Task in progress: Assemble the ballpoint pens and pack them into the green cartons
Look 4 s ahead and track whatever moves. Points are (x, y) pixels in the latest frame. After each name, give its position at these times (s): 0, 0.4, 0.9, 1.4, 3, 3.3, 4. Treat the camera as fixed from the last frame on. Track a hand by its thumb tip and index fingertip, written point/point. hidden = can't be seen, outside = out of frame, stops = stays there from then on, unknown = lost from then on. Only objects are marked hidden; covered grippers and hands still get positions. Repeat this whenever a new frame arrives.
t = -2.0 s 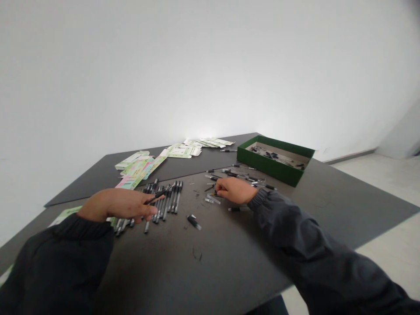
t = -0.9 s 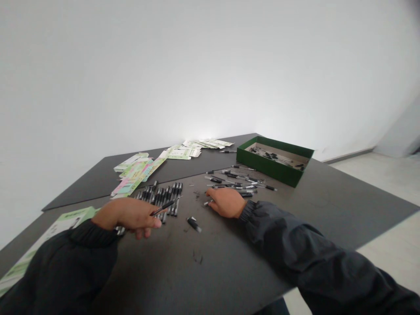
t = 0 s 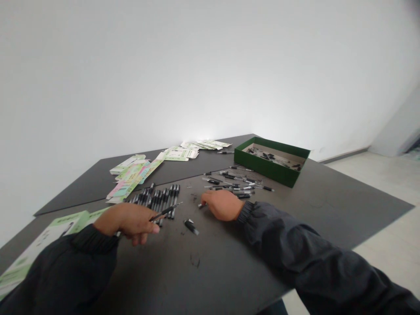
left hand: (159, 230)/(149, 240) (161, 233)/(149, 242) (162, 233)/(149, 242) (162, 235)/(146, 244) (152, 235)/(142, 243) (154, 236)/(136, 248) (153, 235)/(136, 249)
right hand: (210, 206)/(203, 205) (207, 208)/(203, 206) (219, 184)/(217, 181) (247, 183)/(248, 182) (258, 179)/(264, 182) unknown

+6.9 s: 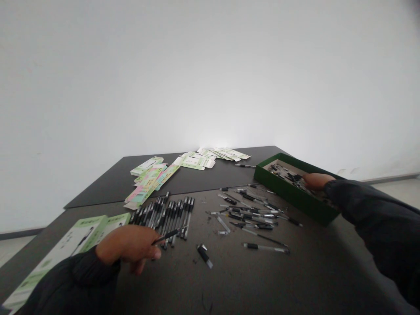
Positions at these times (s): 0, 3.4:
left hand: (155, 254)/(144, 265) (157, 261)/(157, 264)
right hand: (304, 184)/(304, 184) (310, 189)/(313, 193)

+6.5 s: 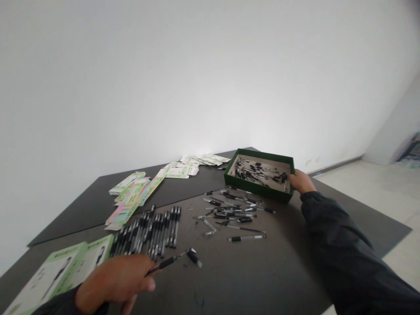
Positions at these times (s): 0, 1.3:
left hand: (150, 283)/(149, 290) (153, 282)/(156, 284)

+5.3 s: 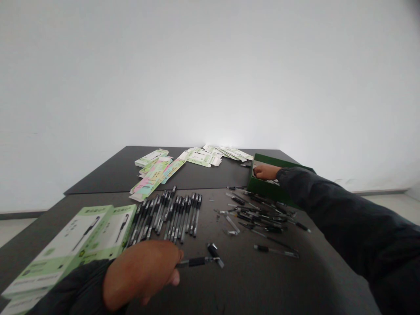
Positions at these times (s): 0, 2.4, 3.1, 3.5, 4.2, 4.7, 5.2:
black-grip ballpoint pen: (192, 262) (194, 269) (191, 266) (191, 250) (193, 241) (194, 242) (197, 246)
small silver pen tip: hidden hidden (258, 168) (242, 201) (220, 237) (217, 241) (215, 244)
left hand: (171, 281)/(175, 278) (175, 289)/(177, 289) (175, 283)/(176, 280) (177, 271)/(167, 280) (184, 265)/(178, 266) (185, 267)/(185, 254) (187, 270)/(188, 252)

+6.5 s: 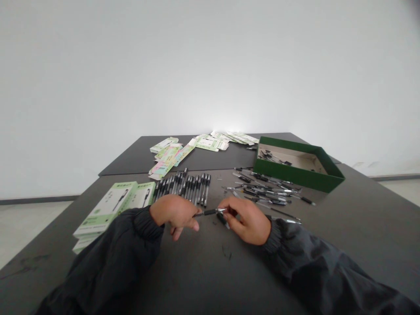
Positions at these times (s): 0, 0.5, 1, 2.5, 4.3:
black-grip ballpoint pen: (207, 213) (207, 214) (208, 215) (196, 200) (188, 200)
small silver pen tip: (221, 211) (223, 211) (223, 212) (207, 196) (200, 197)
left hand: (197, 230)/(198, 224) (198, 231)/(198, 225) (198, 232)/(197, 227) (191, 213)/(189, 216) (183, 209)/(190, 202)
right hand: (227, 218)/(219, 213) (222, 218)/(219, 210) (221, 218)/(219, 217) (276, 174)/(278, 178) (286, 193)/(281, 190)

